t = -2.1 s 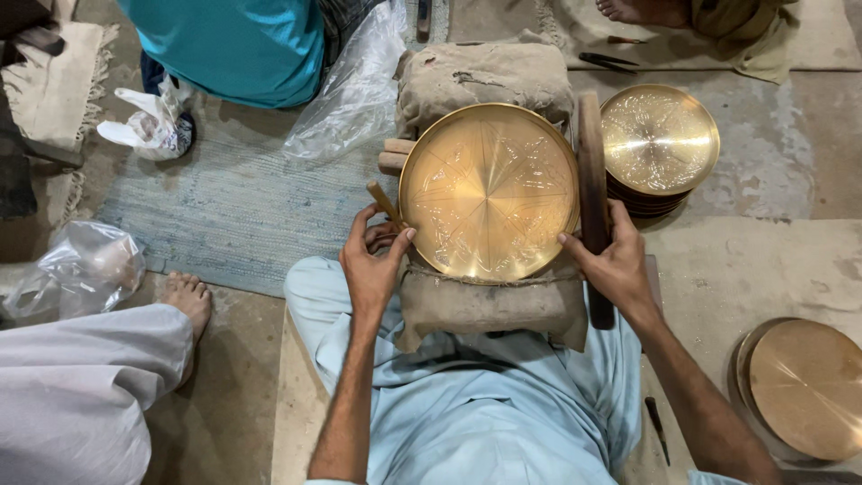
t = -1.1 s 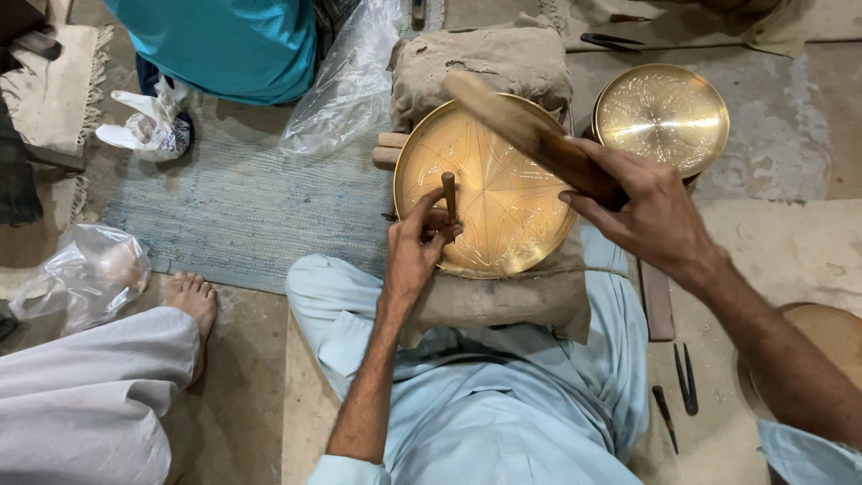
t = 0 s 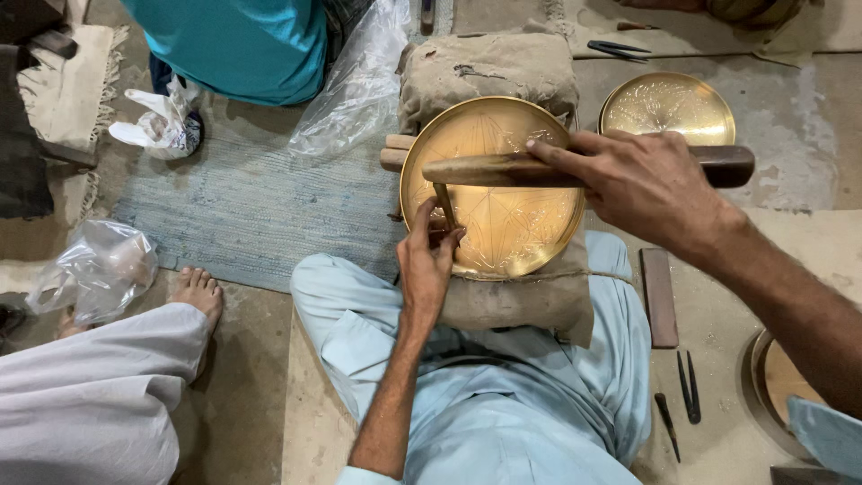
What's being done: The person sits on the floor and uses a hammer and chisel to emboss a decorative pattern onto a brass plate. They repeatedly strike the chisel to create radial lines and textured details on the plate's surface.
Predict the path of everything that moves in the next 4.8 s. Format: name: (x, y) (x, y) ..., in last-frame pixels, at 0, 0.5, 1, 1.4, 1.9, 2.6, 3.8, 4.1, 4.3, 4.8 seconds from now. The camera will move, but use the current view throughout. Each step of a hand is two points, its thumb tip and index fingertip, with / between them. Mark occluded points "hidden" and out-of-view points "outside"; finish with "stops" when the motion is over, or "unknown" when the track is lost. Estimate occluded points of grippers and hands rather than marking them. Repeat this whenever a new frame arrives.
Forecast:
small metal chisel: (444, 205) (441, 213) (440, 218) (493, 202) (501, 215) (490, 207) (497, 219) (515, 229) (458, 213) (410, 216)
wooden stick mallet: (587, 168) (561, 154) (543, 151) (599, 184) (618, 209) (626, 192) (618, 226) (650, 284) (614, 241) (615, 148)
left hand: (457, 229)/(437, 193) (459, 232)/(434, 203) (465, 233)/(433, 207) (481, 234)/(488, 194) (480, 242)/(498, 205) (479, 236)/(487, 195) (484, 244)/(498, 204) (477, 249)/(509, 222) (462, 226)/(467, 188) (435, 250)/(410, 220)
right hand: (588, 171)/(541, 136) (584, 165)/(528, 128) (569, 160)/(518, 128) (613, 220)/(594, 149) (626, 267)/(632, 207) (629, 249)/(632, 182) (620, 260)/(630, 199) (615, 297)/(624, 241) (622, 289)/(631, 234) (596, 189)/(609, 155)

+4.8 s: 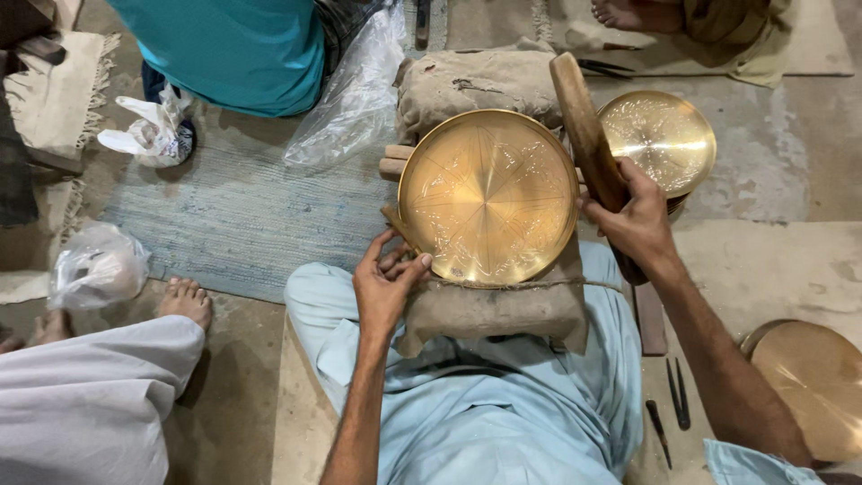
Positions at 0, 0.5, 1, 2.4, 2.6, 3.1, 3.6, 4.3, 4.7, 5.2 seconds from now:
engraved brass plate: (488, 198) (480, 184) (457, 185) stops
small metal chisel: (400, 226) (381, 211) (397, 218) (411, 204) (415, 205) (413, 209) (412, 218) (406, 219) (401, 220) (399, 230)
wooden stick mallet: (597, 162) (607, 186) (512, 165) (529, 140) (546, 144) (538, 143) (529, 144) (536, 144) (500, 147) (483, 158)
left hand: (424, 260)/(400, 230) (412, 228)/(376, 206) (422, 230)/(392, 215) (433, 221)/(407, 201) (435, 225)/(409, 195) (435, 227)/(408, 202) (433, 229)/(403, 211) (430, 229)/(404, 222) (425, 230)/(400, 217) (430, 239)/(402, 225)
right hand: (579, 201)/(591, 168) (575, 233)/(590, 199) (527, 235)/(531, 181) (525, 145)/(477, 123) (535, 146)/(487, 127) (523, 149)/(475, 130) (513, 159)/(462, 136) (524, 157)/(476, 130) (517, 153)/(464, 124) (473, 171)/(421, 152)

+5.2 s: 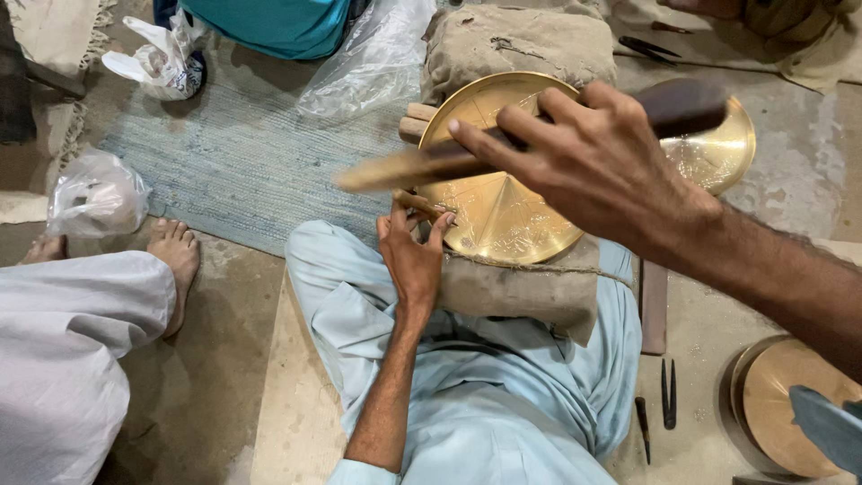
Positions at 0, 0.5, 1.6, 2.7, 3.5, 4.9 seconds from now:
small metal chisel: (422, 205) (423, 213) hidden hidden (429, 188) (444, 189)
wooden stick mallet: (533, 141) (524, 150) (511, 177) (531, 192) (603, 160) (563, 140)
left hand: (452, 218)/(425, 199) (452, 217)/(419, 205) (447, 222)/(426, 212) (452, 227)/(432, 216) (451, 208)/(420, 177) (466, 213)/(440, 178)
right hand: (519, 154)/(468, 124) (499, 163)/(447, 142) (495, 193)/(433, 171) (489, 209)/(436, 190) (608, 176)/(566, 135) (583, 143)/(537, 112)

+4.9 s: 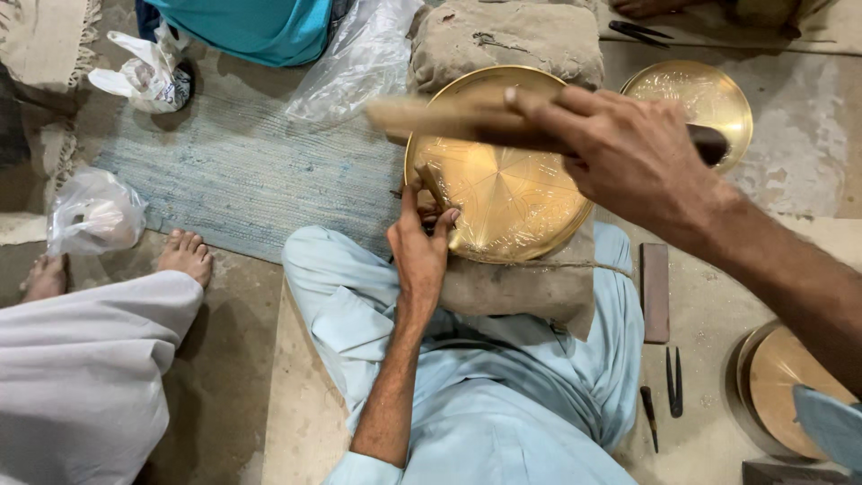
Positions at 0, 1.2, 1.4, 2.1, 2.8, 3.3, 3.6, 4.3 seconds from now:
small metal chisel: (432, 187) (430, 194) (432, 196) (439, 199) (513, 216) (520, 223) (518, 218) (505, 207)
wooden stick mallet: (545, 131) (561, 138) (576, 144) (589, 153) (604, 230) (634, 253) (629, 253) (590, 234)
left hand: (456, 210)/(428, 177) (457, 213)/(423, 185) (458, 215)/(424, 188) (466, 218)/(434, 196) (489, 237)/(513, 206) (470, 237)/(513, 213) (478, 235)/(515, 209) (480, 233)/(505, 192)
right hand: (566, 133)/(517, 105) (553, 146)/(500, 110) (557, 148)/(506, 116) (570, 160)/(520, 126) (612, 288)/(635, 236) (610, 313)/(633, 269) (609, 307)/(628, 267) (622, 285)/(637, 236)

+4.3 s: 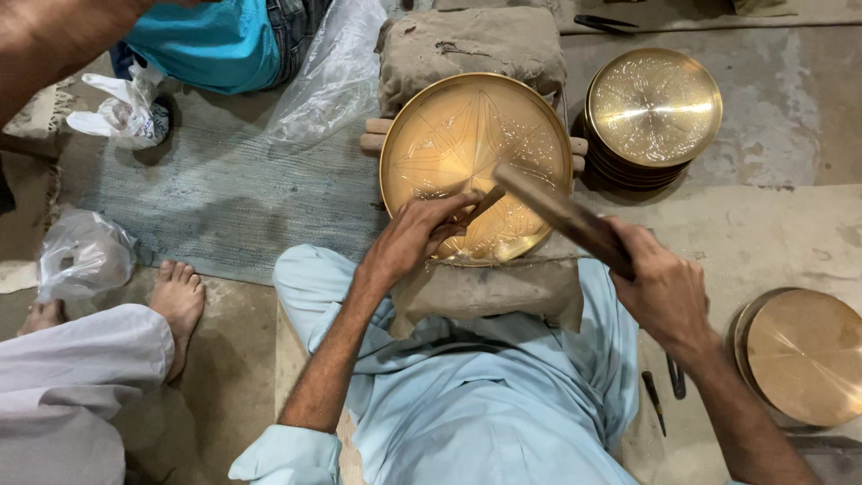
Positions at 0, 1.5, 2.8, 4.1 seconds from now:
small metal chisel: (483, 205) (432, 193) (495, 218) (412, 214)
wooden stick mallet: (572, 222) (526, 127) (575, 252) (545, 122)
left hand: (461, 232)/(482, 190) (449, 219)/(428, 189) (463, 229)/(495, 207) (439, 220)/(408, 210)
right hand: (609, 270)/(618, 220) (564, 156)/(522, 100) (599, 295)/(604, 236) (507, 130)/(451, 119)

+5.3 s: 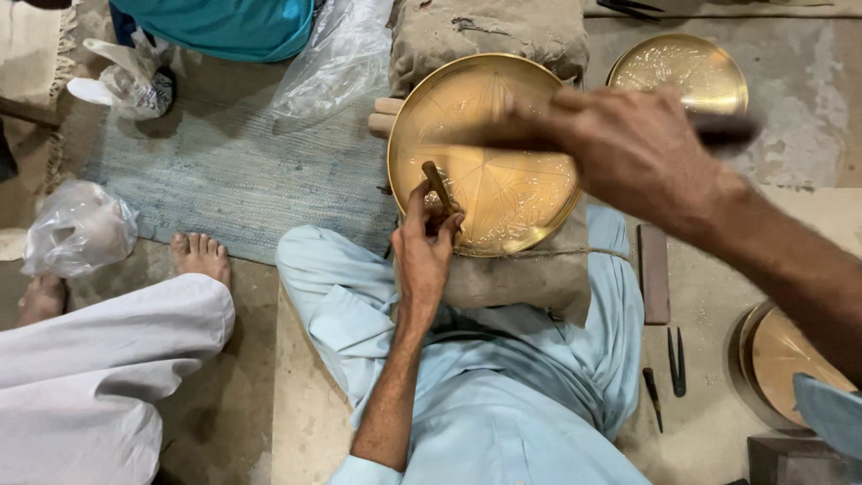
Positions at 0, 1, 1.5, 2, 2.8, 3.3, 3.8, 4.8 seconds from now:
small metal chisel: (439, 189) (429, 198) (423, 203) (418, 222) (423, 234) (420, 238) (424, 239) (351, 223)
wooden stick mallet: (586, 132) (545, 129) (564, 124) (520, 152) (534, 162) (491, 171) (505, 181) (550, 136)
left hand: (458, 216)/(432, 179) (457, 219)/(424, 193) (452, 221)/(420, 201) (450, 229)/(427, 221) (454, 233)/(424, 225) (458, 236)/(426, 234) (460, 235)/(432, 232) (387, 234)/(367, 213)
right hand: (570, 133)/(516, 101) (545, 140)/(494, 109) (548, 134)/(490, 109) (507, 168)/(448, 144) (483, 191)/(426, 169) (484, 192)/(420, 168) (492, 200)/(438, 173) (591, 181)/(598, 126)

